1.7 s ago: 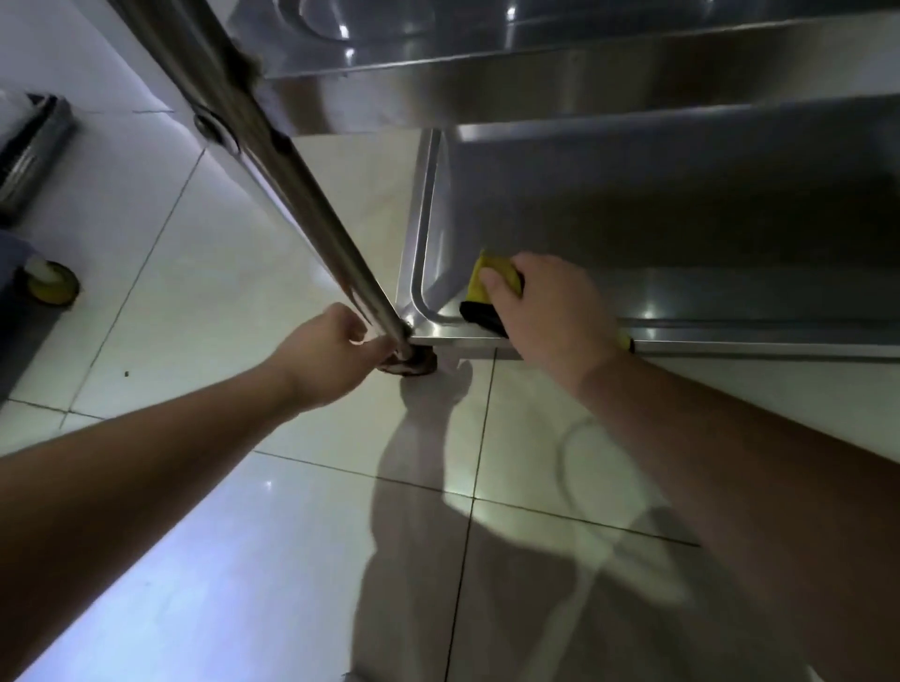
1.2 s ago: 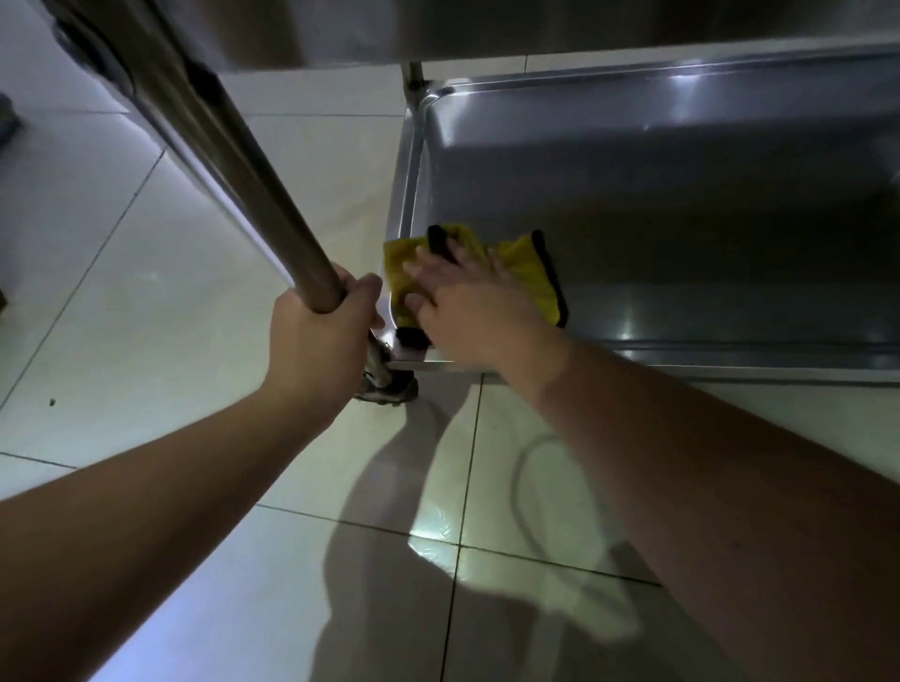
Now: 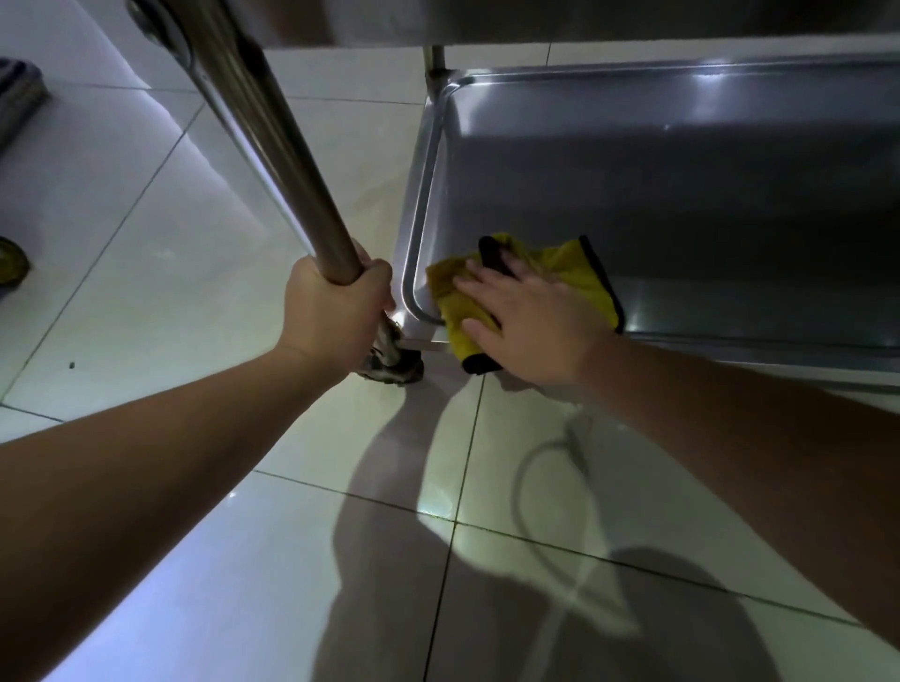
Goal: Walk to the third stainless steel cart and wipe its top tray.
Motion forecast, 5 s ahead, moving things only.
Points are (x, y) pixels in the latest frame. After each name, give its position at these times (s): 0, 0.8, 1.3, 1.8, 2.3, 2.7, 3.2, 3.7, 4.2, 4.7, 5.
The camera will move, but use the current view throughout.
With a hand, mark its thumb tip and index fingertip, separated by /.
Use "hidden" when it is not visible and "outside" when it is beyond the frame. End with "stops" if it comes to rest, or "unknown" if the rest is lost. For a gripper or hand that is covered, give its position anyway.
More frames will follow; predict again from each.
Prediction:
yellow cloth with black trim: (520, 295) (700, 299) (833, 300) outside (795, 202) (785, 185) outside (888, 331) outside outside outside
left hand: (376, 275)/(375, 278) (521, 356)/(504, 377) (655, 288)/(622, 257) (671, 292)/(623, 252) (665, 297)/(621, 252) (658, 300)/(619, 252) (669, 298)/(617, 253) (655, 293)/(627, 270) (847, 309)/(814, 268) (848, 320)/(800, 265) (846, 321)/(803, 265)
right hand: (466, 317)/(459, 274) (640, 318)/(623, 270) (767, 317)/(740, 270) outside (727, 209)/(722, 175) (711, 186)/(718, 167) (869, 296)/(852, 246) (836, 341)/(785, 293) outside (886, 243)/(880, 199) outside

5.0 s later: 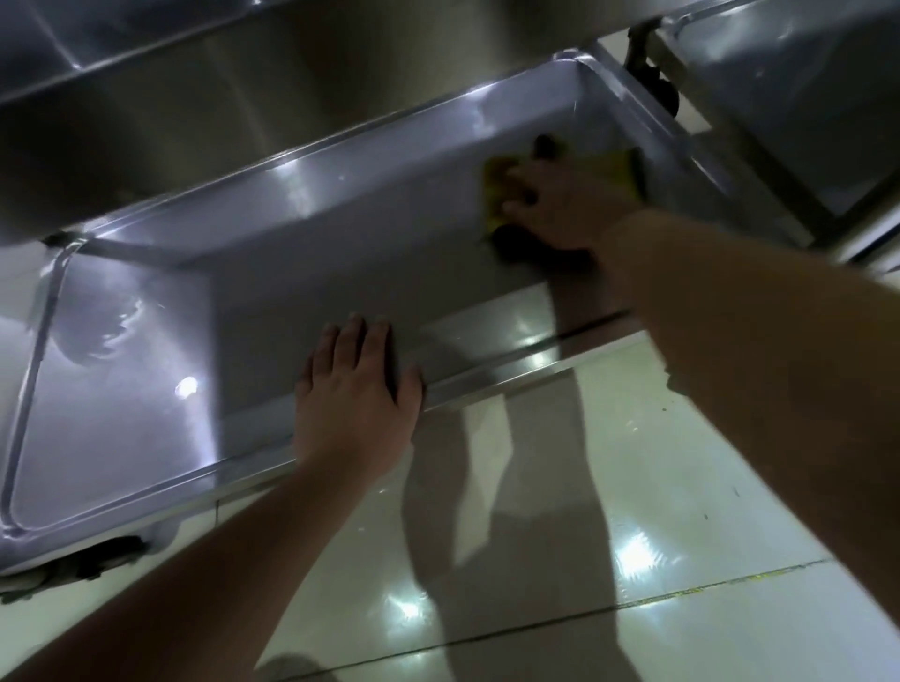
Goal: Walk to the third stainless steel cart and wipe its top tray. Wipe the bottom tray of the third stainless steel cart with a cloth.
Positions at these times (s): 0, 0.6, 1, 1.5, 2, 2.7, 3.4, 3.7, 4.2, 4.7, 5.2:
yellow cloth with black trim: (560, 194) (634, 297) (514, 390) hidden hidden hidden hidden hidden hidden hidden hidden
left hand: (409, 364)/(377, 320) (403, 358)/(378, 318) (351, 449)/(357, 394) outside unknown
right hand: (503, 203)/(516, 167) (582, 307)/(609, 308) (475, 388)/(508, 381) outside unknown

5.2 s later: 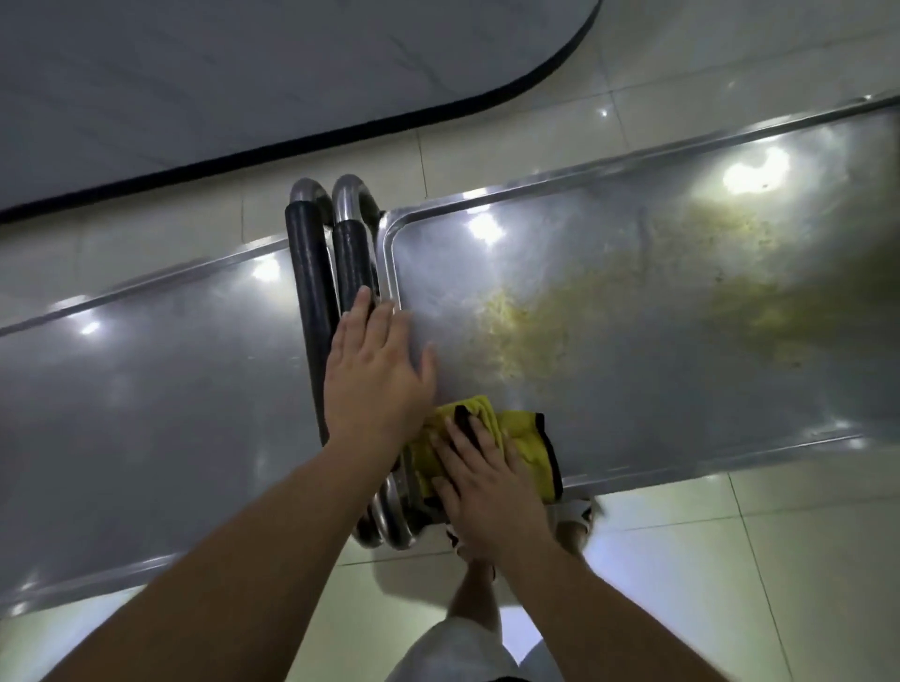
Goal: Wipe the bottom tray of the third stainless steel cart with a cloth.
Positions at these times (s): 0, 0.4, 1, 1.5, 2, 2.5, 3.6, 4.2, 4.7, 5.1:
yellow cloth with black trim: (485, 450) (778, 392) (467, 383) (695, 262) (516, 277) (547, 210) (750, 411) (638, 197) (609, 356) (550, 234)
left hand: (426, 342)/(402, 313) (424, 344)/(407, 322) (421, 345)/(404, 327) (433, 347)/(404, 326) (427, 348)/(404, 330) (430, 357)/(411, 332) (426, 358)/(407, 344) stops
right hand: (441, 475)/(440, 432) (725, 389)/(740, 360) (439, 411)/(423, 372) (646, 256)/(671, 228) (482, 296)/(474, 262) (505, 214)/(521, 177) (704, 441)/(695, 399) (595, 210)/(603, 176) (569, 382)/(558, 346) (508, 251)/(514, 216)

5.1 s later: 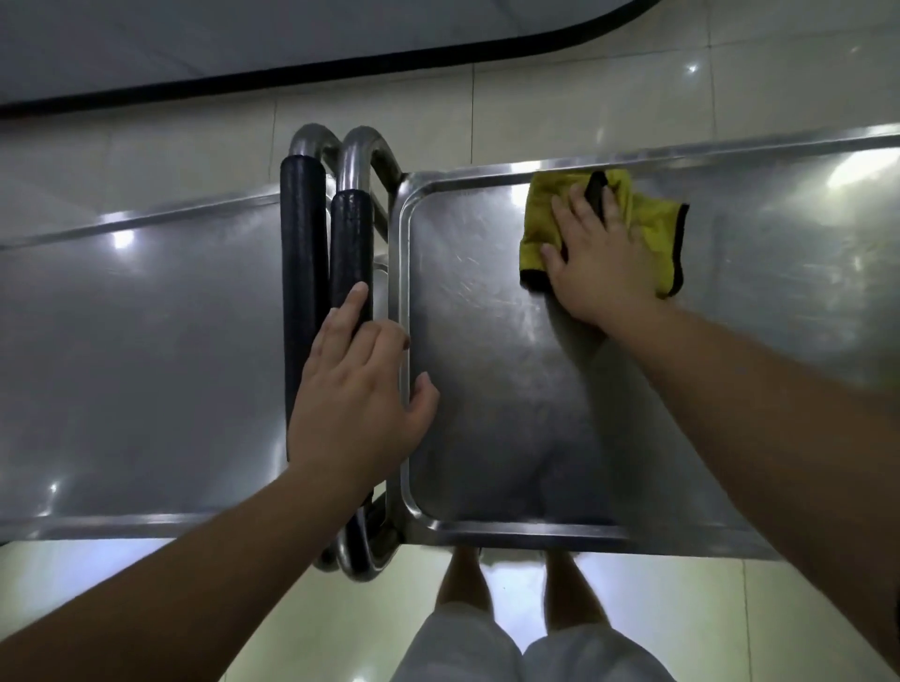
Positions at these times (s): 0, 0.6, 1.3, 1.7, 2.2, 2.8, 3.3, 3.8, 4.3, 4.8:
yellow cloth with black trim: (602, 233) (502, 277) (491, 489) (755, 488) (814, 494) (818, 486) outside (842, 375) outside outside
left hand: (424, 376)/(404, 348) (411, 359)/(397, 294) (407, 350)/(387, 296) (418, 357)/(392, 296) (405, 376)/(411, 309) (716, 438)/(689, 384) (731, 426)/(697, 372) (719, 423)/(685, 370) stops
right hand: (546, 247)/(562, 203) (450, 297)/(456, 256) (448, 530)/(441, 479) (693, 508)/(692, 451) (740, 496)/(751, 432) (766, 516)/(756, 451) outside (795, 405)/(789, 350) outside outside

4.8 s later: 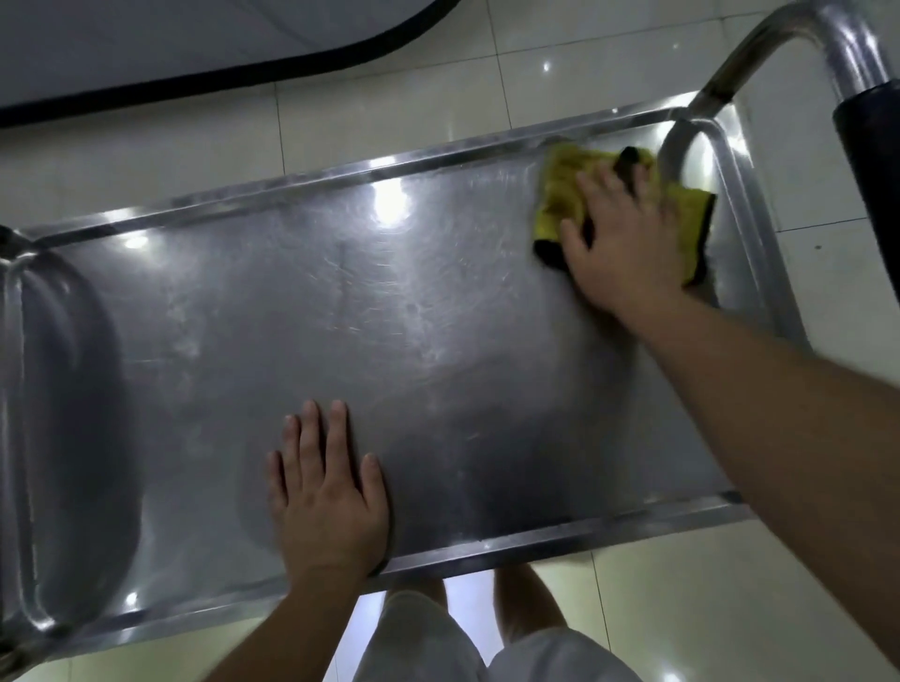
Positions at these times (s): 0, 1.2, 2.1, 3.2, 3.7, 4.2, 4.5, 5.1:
yellow cloth with black trim: (624, 214) (692, 209) (627, 195) (513, 444) (420, 220) (471, 426) (498, 528) (403, 674)
left hand: (361, 459)/(327, 407) (359, 460)/(325, 408) (360, 459)/(325, 408) (360, 459)/(325, 409) (364, 456)/(327, 406) (358, 456)/(331, 403) (345, 468)/(328, 407) outside/(264, 600)
right hand: (570, 223)/(590, 177) (632, 225)/(648, 173) (572, 212)/(589, 162) (465, 482)/(464, 420) (369, 237)/(376, 188) (427, 453)/(426, 408) (452, 549)/(454, 509) (417, 681)/(432, 658)

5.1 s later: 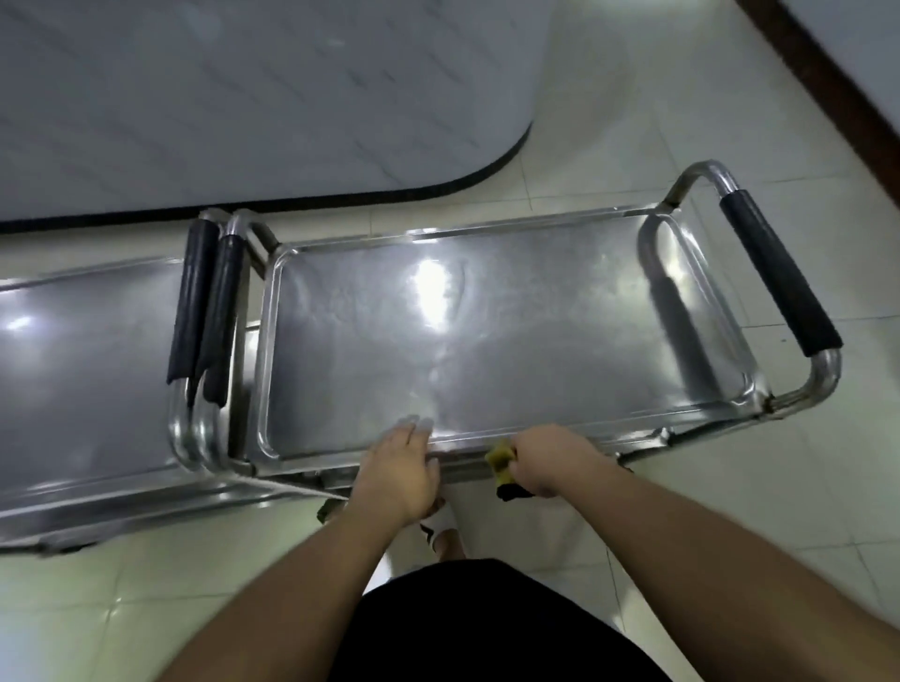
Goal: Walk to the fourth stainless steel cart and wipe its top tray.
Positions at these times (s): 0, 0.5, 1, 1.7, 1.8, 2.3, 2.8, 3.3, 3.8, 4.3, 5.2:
yellow cloth with black trim: (509, 472) (503, 621) (411, 631) (422, 553) (409, 538) (351, 467) (364, 462) (463, 412) (386, 417) (473, 415) (492, 444)
left hand: (433, 458)/(428, 424) (408, 634)/(397, 573) (288, 653)/(284, 604) (340, 578)/(333, 547) (342, 564)/(337, 537) (310, 503)/(293, 489) (306, 490)/(289, 486) stops
right hand: (520, 467)/(525, 470) (513, 612)/(522, 608) (416, 615)/(431, 622) (422, 546)/(433, 545) (405, 534)/(417, 533) (354, 462)/(358, 458) (338, 474)/(337, 450) (432, 407)/(449, 388) (361, 425)/(364, 404) (443, 409)/(457, 393) (462, 442)/(471, 419)

